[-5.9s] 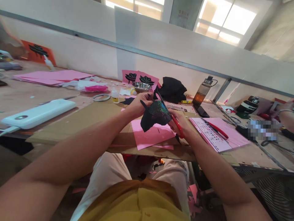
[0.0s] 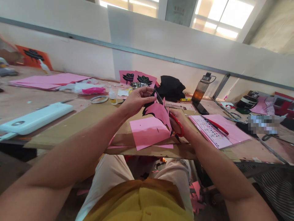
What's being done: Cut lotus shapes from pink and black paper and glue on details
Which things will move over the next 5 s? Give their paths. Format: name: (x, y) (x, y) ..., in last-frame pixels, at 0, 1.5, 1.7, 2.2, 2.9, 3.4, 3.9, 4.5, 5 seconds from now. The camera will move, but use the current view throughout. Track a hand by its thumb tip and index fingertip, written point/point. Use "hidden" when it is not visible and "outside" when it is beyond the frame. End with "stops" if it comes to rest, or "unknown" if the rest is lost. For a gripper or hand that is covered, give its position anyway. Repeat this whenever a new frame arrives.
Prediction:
pink and black lotus cutout: (158, 112) (166, 120) (167, 114) (157, 100) (156, 105) (156, 111) (151, 111) (151, 121) (149, 125)
scissors with red and yellow handles: (168, 112) (179, 102) (184, 101) (190, 99) (183, 102) (182, 102) (179, 104) (176, 115) (172, 114)
left hand: (159, 101)/(155, 94) (176, 107)/(178, 96) (173, 91)/(169, 86) (163, 95)/(153, 96) (165, 103)/(162, 100) (166, 108)/(166, 107) (157, 107)/(157, 102) (156, 117)/(157, 110) (155, 122)/(156, 118)
right hand: (161, 116)/(160, 117) (168, 109)/(172, 100) (172, 105)/(177, 98) (186, 97)/(183, 96) (175, 105)/(174, 100) (175, 106)/(174, 99) (171, 104)/(172, 105) (179, 119)/(178, 116) (170, 112)/(167, 113)

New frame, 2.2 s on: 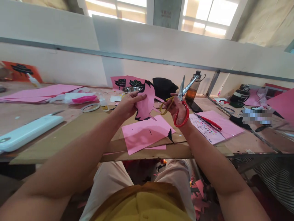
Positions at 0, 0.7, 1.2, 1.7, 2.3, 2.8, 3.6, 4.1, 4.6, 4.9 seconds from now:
pink and black lotus cutout: (146, 103) (146, 108) (147, 114) (142, 114) (144, 124) (143, 128) stops
scissors with red and yellow handles: (180, 98) (173, 101) (172, 102) (170, 104) (170, 116) (166, 114) (180, 117) stops
small glue bottle with yellow label: (104, 104) (104, 104) (104, 104) (104, 104) (104, 104) (104, 104) (102, 105) (128, 102) (157, 107) (158, 106)
left hand: (150, 97)/(142, 99) (154, 104)/(152, 102) (156, 110)/(157, 108) (148, 109)/(148, 104) (148, 119)/(149, 112) (149, 125)/(150, 120) (110, 105)/(97, 102) (135, 106)/(131, 106) (155, 91)/(149, 99) (155, 92)/(147, 98)
right hand: (173, 96)/(172, 96) (164, 105)/(164, 100) (163, 106)/(163, 100) (161, 105)/(163, 106) (173, 119)/(173, 116) (162, 113)/(160, 114) (156, 120)/(154, 121) (146, 118)/(148, 109) (154, 114)/(152, 107) (155, 112)/(154, 106)

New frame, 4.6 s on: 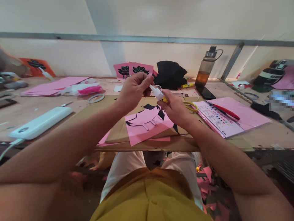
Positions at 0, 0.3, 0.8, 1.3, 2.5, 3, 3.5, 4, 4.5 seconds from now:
pink and black lotus cutout: (145, 117) (145, 117) (145, 117) (145, 117) (150, 120) stops
small glue bottle with yellow label: (159, 94) (161, 93) (161, 95) (170, 97) (169, 96) (172, 102) (175, 107) (176, 116) (174, 117)
left hand: (156, 74)/(150, 86) (156, 75)/(148, 84) (156, 78)/(153, 85) (159, 76)/(160, 89) (166, 104)/(163, 105) (160, 118)/(164, 121) (160, 120)/(161, 121) stops
right hand: (158, 103)/(155, 94) (158, 101)/(157, 93) (158, 104)/(158, 94) (165, 105)/(166, 100) (166, 103)/(165, 96) (170, 108)/(168, 103) (172, 114)/(173, 110) (177, 122)/(174, 116) (174, 121)/(171, 116)

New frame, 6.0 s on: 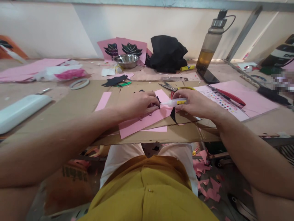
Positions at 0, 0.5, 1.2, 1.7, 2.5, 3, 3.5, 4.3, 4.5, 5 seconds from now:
small glue bottle with yellow label: (175, 102) (176, 102) (176, 102) (172, 104) (170, 105) (170, 106) (170, 105) (170, 104) (169, 104) (167, 93)
right hand: (175, 108)/(172, 103) (177, 108)/(173, 103) (175, 108)/(172, 103) (170, 108)/(168, 104) (168, 109)/(167, 105) (168, 109)/(167, 105) (169, 108)/(167, 105) (169, 107)/(165, 104) (169, 107)/(165, 102) (159, 100)/(166, 95)

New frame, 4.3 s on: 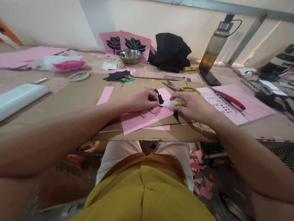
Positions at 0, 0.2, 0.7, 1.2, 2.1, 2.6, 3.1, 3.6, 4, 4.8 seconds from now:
small glue bottle with yellow label: (173, 104) (172, 103) (171, 92) stops
right hand: (172, 106)/(168, 103) (172, 106)/(168, 101) (163, 98)/(170, 94) (163, 95)/(167, 91) (164, 93)/(171, 92) (161, 94)/(174, 93) (162, 95)/(173, 94) (162, 95)/(173, 95) (164, 96)/(175, 94) (162, 96)/(172, 95)

